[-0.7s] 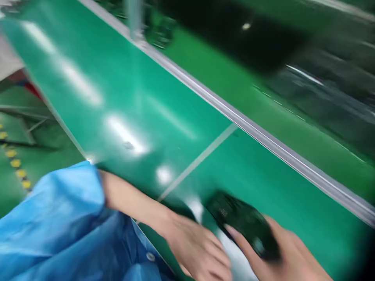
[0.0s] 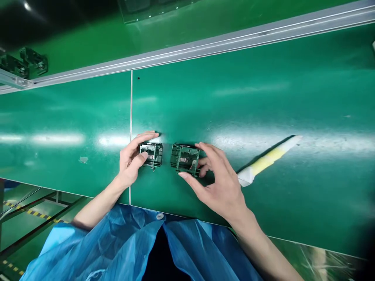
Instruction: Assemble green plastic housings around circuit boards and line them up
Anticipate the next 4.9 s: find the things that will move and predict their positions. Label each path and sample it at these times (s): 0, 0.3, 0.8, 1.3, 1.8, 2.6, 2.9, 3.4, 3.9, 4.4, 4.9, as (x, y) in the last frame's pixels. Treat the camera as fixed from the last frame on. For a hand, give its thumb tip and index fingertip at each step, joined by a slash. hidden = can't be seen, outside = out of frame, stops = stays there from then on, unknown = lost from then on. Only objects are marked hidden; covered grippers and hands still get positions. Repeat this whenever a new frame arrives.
green circuit board assembly: (151, 155) (151, 155) (151, 159) (150, 161) (145, 165) (156, 171) (162, 179) (152, 171) (152, 168) (152, 169) (152, 172)
green circuit board assembly: (186, 159) (183, 161) (181, 163) (173, 164) (169, 176) (182, 169) (184, 171) (180, 171) (179, 171) (179, 172) (179, 177)
left hand: (149, 151)/(154, 137) (147, 150)/(154, 147) (148, 156)/(152, 144) (150, 174)/(146, 143) (147, 184)/(145, 147) (156, 189)/(153, 154) (162, 197)/(166, 161) (153, 188)/(147, 152) (152, 186)/(146, 152) (154, 186)/(150, 149) (153, 192)/(147, 152)
right hand: (183, 168)/(193, 139) (180, 171)/(189, 144) (180, 172)/(188, 145) (168, 172)/(176, 145) (162, 179)/(168, 158) (171, 177)/(185, 147) (172, 182)/(185, 151) (172, 179)/(188, 155) (173, 178)/(188, 156) (172, 180)/(185, 155) (170, 187)/(187, 159)

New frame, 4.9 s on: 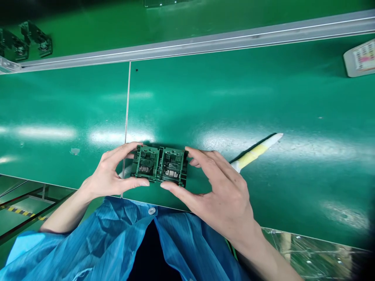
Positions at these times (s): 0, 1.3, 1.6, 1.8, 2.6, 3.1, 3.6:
green circuit board assembly: (148, 162) (128, 133) (135, 129) (132, 127) (126, 124) (144, 152) (142, 155)
green circuit board assembly: (174, 166) (237, 152) (241, 145) (251, 134) (227, 110) (188, 143) (188, 143)
left hand: (147, 182)/(143, 142) (122, 143)/(122, 153) (122, 141)/(114, 127) (132, 145)/(114, 128) (104, 119)/(131, 117) (136, 166)/(131, 165) (131, 168)/(130, 164)
right hand: (164, 176)/(182, 149) (242, 173)/(241, 201) (245, 172)/(260, 193) (228, 150)/(262, 165) (237, 122)/(234, 104) (187, 151)/(196, 122) (185, 151)/(190, 128)

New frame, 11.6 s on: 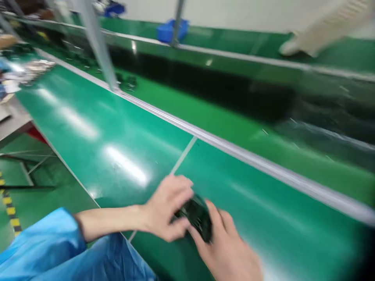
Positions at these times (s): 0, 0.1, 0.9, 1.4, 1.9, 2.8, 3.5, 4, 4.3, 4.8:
green circuit board assembly: (183, 209) (168, 208) (163, 213) (172, 210) (197, 222) (167, 202) (173, 222) (183, 234) (202, 267) (188, 245)
green circuit board assembly: (201, 219) (191, 230) (185, 233) (186, 240) (211, 274) (189, 218) (203, 258) (208, 258) (215, 272) (208, 265)
left hand: (192, 222)/(197, 197) (175, 213)/(180, 185) (169, 206)/(169, 202) (173, 202)/(178, 195) (210, 270)/(228, 254) (160, 213)/(170, 186) (167, 245)/(180, 207) (173, 253)/(194, 221) outside/(240, 266) (173, 260)/(207, 235)
right hand: (188, 224)/(202, 196) (179, 232)/(199, 201) (179, 244)/(189, 224) (176, 248)/(193, 225) (192, 269)/(217, 254) (180, 222)/(195, 206) (184, 255)/(209, 235) (190, 259)/(219, 236) outside/(210, 238) (191, 271)/(215, 238)

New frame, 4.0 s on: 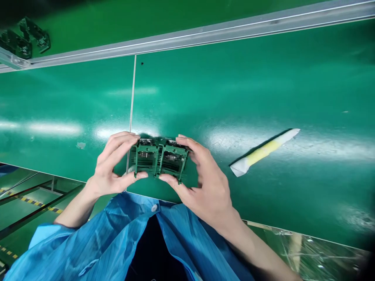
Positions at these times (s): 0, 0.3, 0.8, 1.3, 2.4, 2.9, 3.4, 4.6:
green circuit board assembly: (145, 157) (154, 172) (148, 163) (149, 162) (141, 122) (138, 116) (136, 134) hidden
green circuit board assembly: (173, 160) (183, 166) (179, 165) (177, 166) (228, 140) (259, 134) (222, 131) (184, 175)
left hand: (149, 176)/(141, 140) (162, 196)/(170, 148) (149, 181)/(149, 143) (147, 179)/(145, 142) (133, 138)/(137, 138) (124, 140)/(123, 137) (114, 124)/(141, 122) unknown
right hand: (161, 171)/(174, 136) (173, 185)/(176, 143) (169, 178)/(178, 141) (171, 179)/(179, 144) (222, 159)/(219, 150) (257, 159)/(242, 161) (265, 112)/(214, 120) (173, 185)/(185, 151)

